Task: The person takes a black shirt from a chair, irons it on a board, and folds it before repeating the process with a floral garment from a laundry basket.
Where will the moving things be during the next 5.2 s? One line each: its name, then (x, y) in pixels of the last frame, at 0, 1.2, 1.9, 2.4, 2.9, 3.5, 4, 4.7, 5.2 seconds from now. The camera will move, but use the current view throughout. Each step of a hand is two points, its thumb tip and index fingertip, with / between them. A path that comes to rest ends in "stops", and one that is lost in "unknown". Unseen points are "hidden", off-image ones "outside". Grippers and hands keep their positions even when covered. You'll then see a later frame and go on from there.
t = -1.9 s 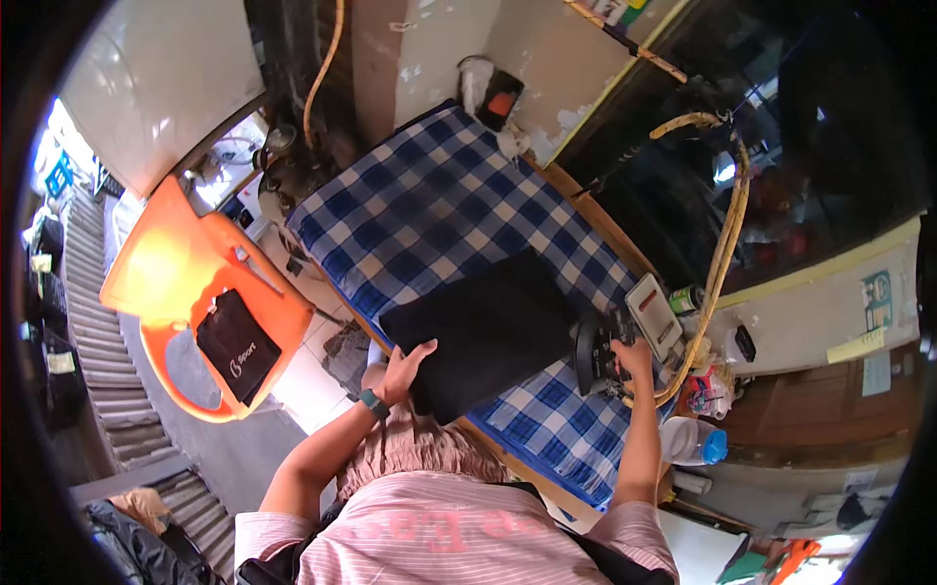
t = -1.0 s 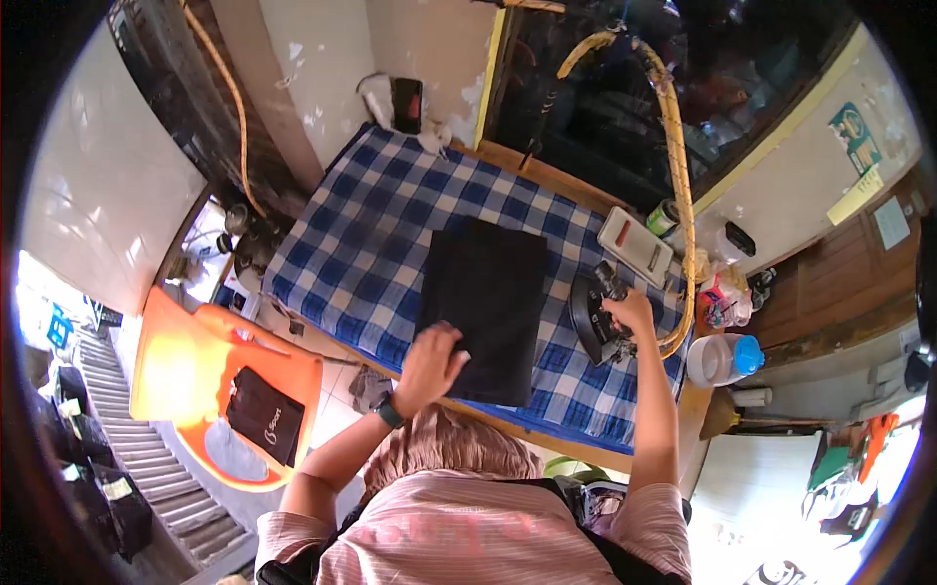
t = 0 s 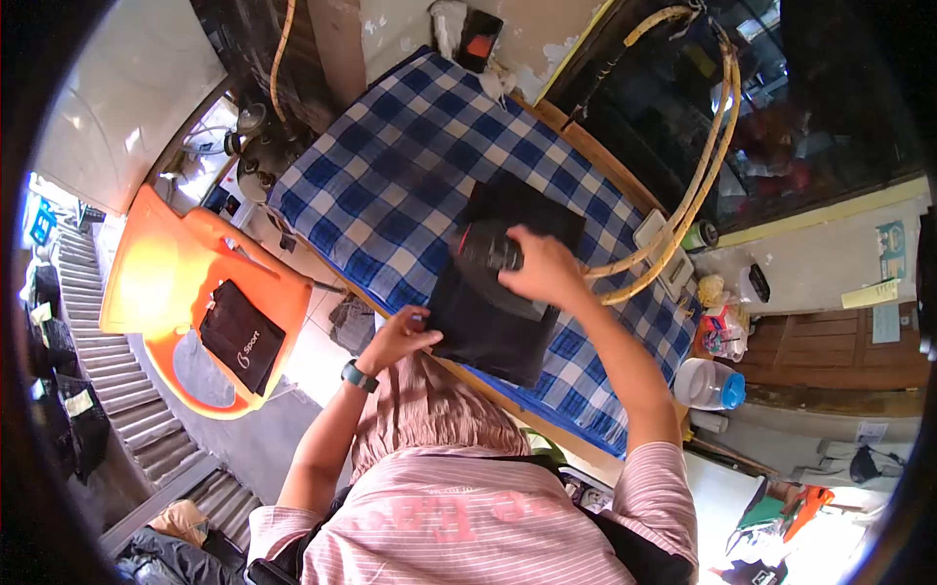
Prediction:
plain black folded garment: (501, 292) (513, 288) (507, 280) (313, 374) (182, 330) (228, 333) (200, 332) (227, 318) (227, 318)
steam iron: (498, 265) (622, 328) stops
left hand: (435, 327)/(424, 311) (467, 278)/(442, 261) (471, 308)/(446, 284) (272, 388)/(291, 361) (185, 368)/(182, 354) (226, 371)/(230, 375) (197, 367)/(200, 360) (257, 385)/(256, 391) (369, 353)/(371, 347)
right hand: (504, 267)/(515, 237) (514, 370)/(517, 358) (531, 330)/(544, 320) (336, 379)/(361, 335) (195, 328)/(198, 307) (257, 337)/(269, 326) (207, 317)/(214, 311) (364, 385)/(371, 379) (462, 467)/(469, 461)

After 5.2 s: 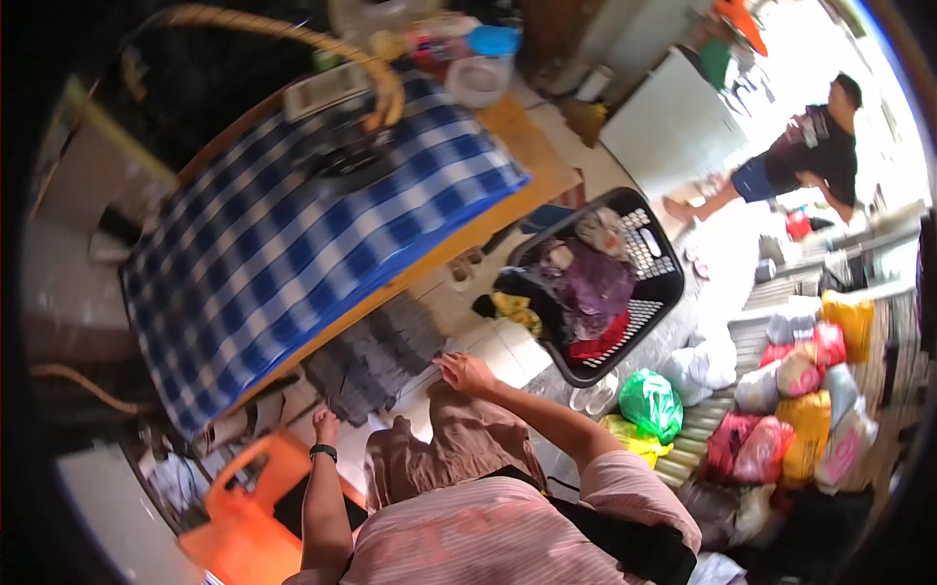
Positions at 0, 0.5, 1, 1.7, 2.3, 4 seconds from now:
black T-shirt with sunflower print: (521, 304) (521, 304) (518, 279) (204, 207) (244, 275) (235, 269)
left hand: (329, 406)/(327, 402) (453, 362)/(449, 354) (501, 299)/(498, 274) (164, 294)/(151, 275) (250, 219)/(245, 203) (187, 355)/(187, 356)
right hand: (441, 370)/(438, 360) (577, 304)/(590, 298) (539, 280)/(535, 263) (316, 168)/(292, 165) (294, 219)/(308, 210) (293, 172)/(277, 147)

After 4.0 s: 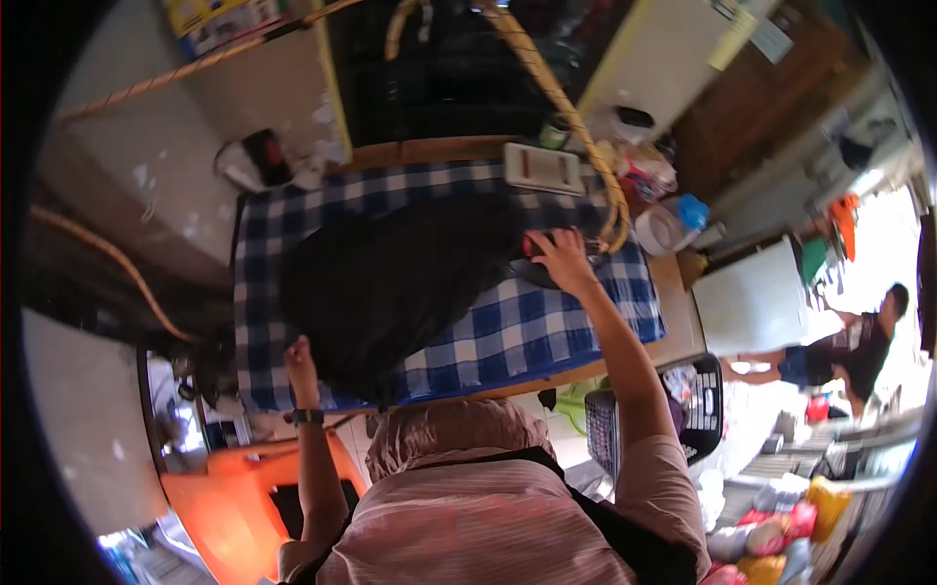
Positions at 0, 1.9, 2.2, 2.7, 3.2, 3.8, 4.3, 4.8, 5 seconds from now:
black T-shirt with sunflower print: (395, 285) (374, 241) (367, 167) (359, 143) (367, 209) (337, 179) (374, 282) (375, 292) (377, 291)
left hand: (306, 341)/(301, 339) (168, 232)/(183, 212) (120, 165)/(142, 149) (82, 187)/(108, 188) (113, 203)/(135, 220) (148, 267)/(159, 254) (313, 359)/(285, 356) (307, 410)/(302, 403) (288, 385)/(278, 389)
right hand: (534, 255)/(532, 225) (565, 182)/(561, 177) (585, 131)/(575, 120) (646, 79)/(637, 72) (621, 87)/(617, 93) (587, 171)/(580, 169) (518, 319)/(532, 319) (528, 322)/(539, 321) (524, 310)/(533, 306)

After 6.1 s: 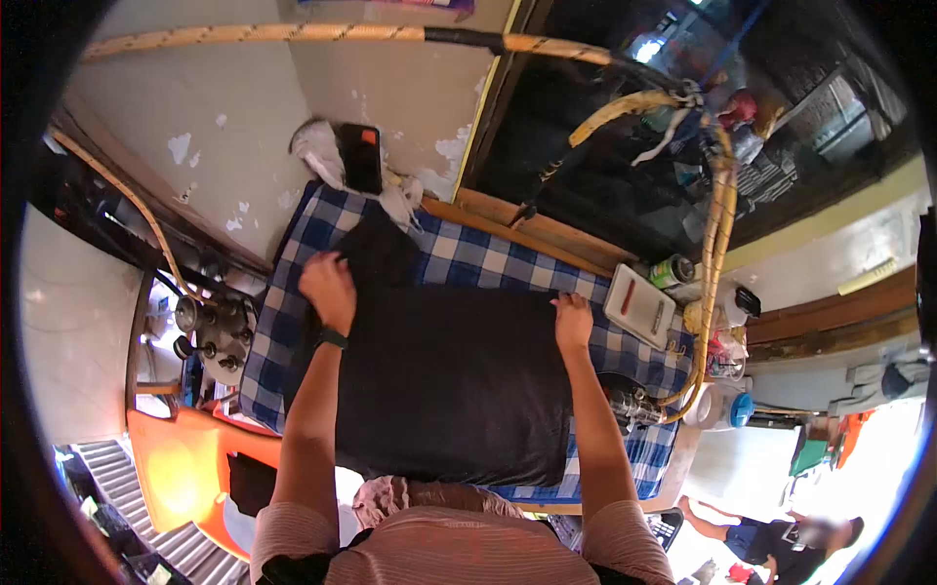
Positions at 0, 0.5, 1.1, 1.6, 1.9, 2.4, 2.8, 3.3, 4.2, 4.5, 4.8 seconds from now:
steam iron: (627, 399) (627, 399) (627, 399) (627, 399) (627, 399) (610, 406) (605, 393) (406, 370) (612, 404) (619, 407) (619, 407)
black T-shirt with sunflower print: (439, 377) (448, 377) (440, 369) (442, 363) (438, 367) (433, 367) (433, 367) (433, 367) (436, 363) (431, 361) (428, 359)
left hand: (350, 263)/(346, 256) (426, 277)/(421, 263) (494, 376)/(500, 344) (415, 480)/(438, 457) (409, 483)/(425, 463) (538, 498)/(554, 476) (334, 356)/(321, 340) (311, 290)/(303, 290) (295, 443)/(286, 436) (331, 481)/(327, 472) (285, 438)/(286, 432)
right hand: (556, 298)/(561, 293) (599, 285)/(602, 290) (549, 428)/(559, 424) (564, 465)/(571, 463) (561, 477)/(564, 462) (624, 410)/(622, 379) (600, 392)/(610, 383) (379, 378)/(397, 355) (621, 396)/(625, 400) (552, 487)/(559, 478) (561, 465)/(564, 464)

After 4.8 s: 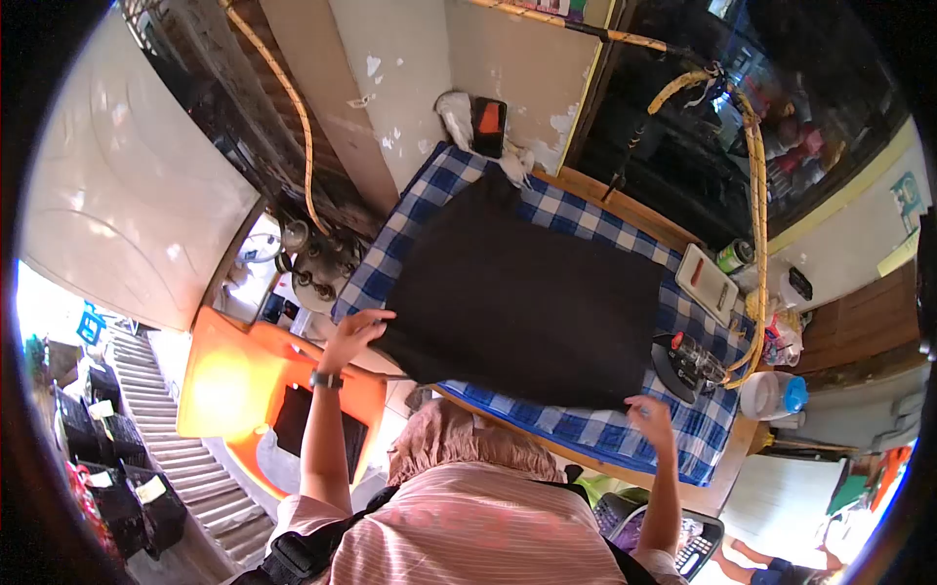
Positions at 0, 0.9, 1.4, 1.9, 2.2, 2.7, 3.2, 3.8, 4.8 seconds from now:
steam iron: (687, 366) (687, 366) (687, 366) (687, 366) (687, 366) (687, 366) (687, 366) (682, 355) (470, 326)
black T-shirt with sunflower print: (520, 304) (514, 313) (521, 305) (523, 305) (517, 307) (517, 317) (517, 317) (517, 317) (495, 298)
left hand: (383, 320)/(385, 319) (375, 315)/(376, 303) (431, 277)/(431, 278) (423, 258)/(432, 260) (408, 271)/(438, 307) (383, 299)/(381, 290) (480, 336)/(491, 325) (512, 356)/(520, 348) (368, 323)/(361, 324)
right hand: (630, 406)/(633, 406) (624, 378)/(627, 366) (469, 295)/(476, 294) (471, 298)/(478, 294) (460, 310)/(464, 299) (551, 373)/(557, 347) (621, 376)/(637, 367) (673, 354)/(694, 339) (456, 311)/(477, 297)

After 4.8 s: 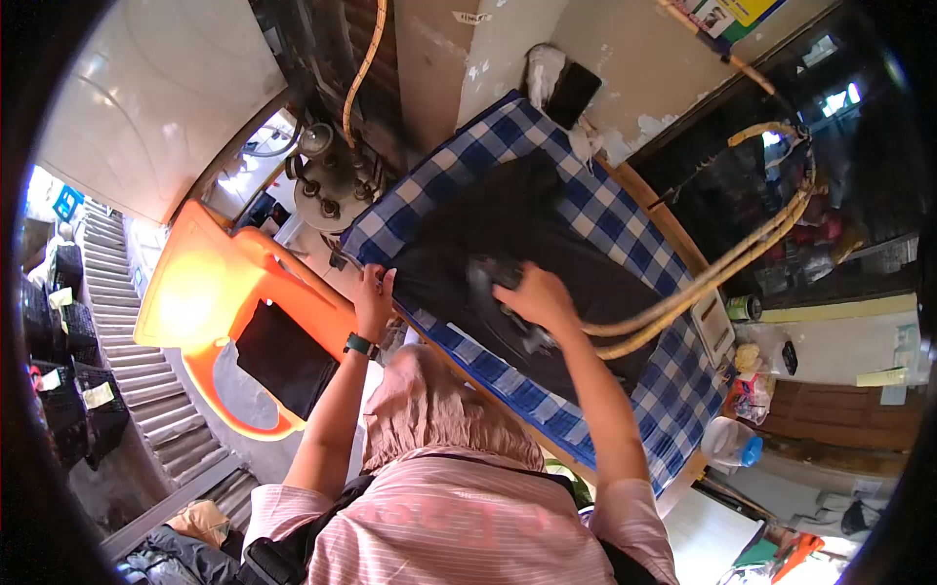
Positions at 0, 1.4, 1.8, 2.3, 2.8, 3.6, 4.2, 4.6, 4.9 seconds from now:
steam iron: (509, 304) (681, 386) stops
black T-shirt with sunflower print: (520, 271) (533, 297) (528, 298) (521, 313) (525, 313) (517, 306) (524, 309) (519, 309) (524, 317)
left hand: (388, 266)/(377, 265) (483, 172)/(471, 170) (517, 170)/(501, 164) (451, 243)/(446, 229) (444, 239)/(441, 242) (444, 174)/(431, 183) (500, 247)/(505, 239) (449, 233)/(437, 250) (455, 233)/(450, 225)
right hand: (502, 286)/(524, 275) (665, 306)/(669, 293) (664, 308)/(668, 298) (647, 369)/(650, 358) (629, 371)/(633, 357) (605, 340)/(632, 327) (510, 308)/(502, 293) (501, 244)/(504, 240) (536, 276)/(543, 259)

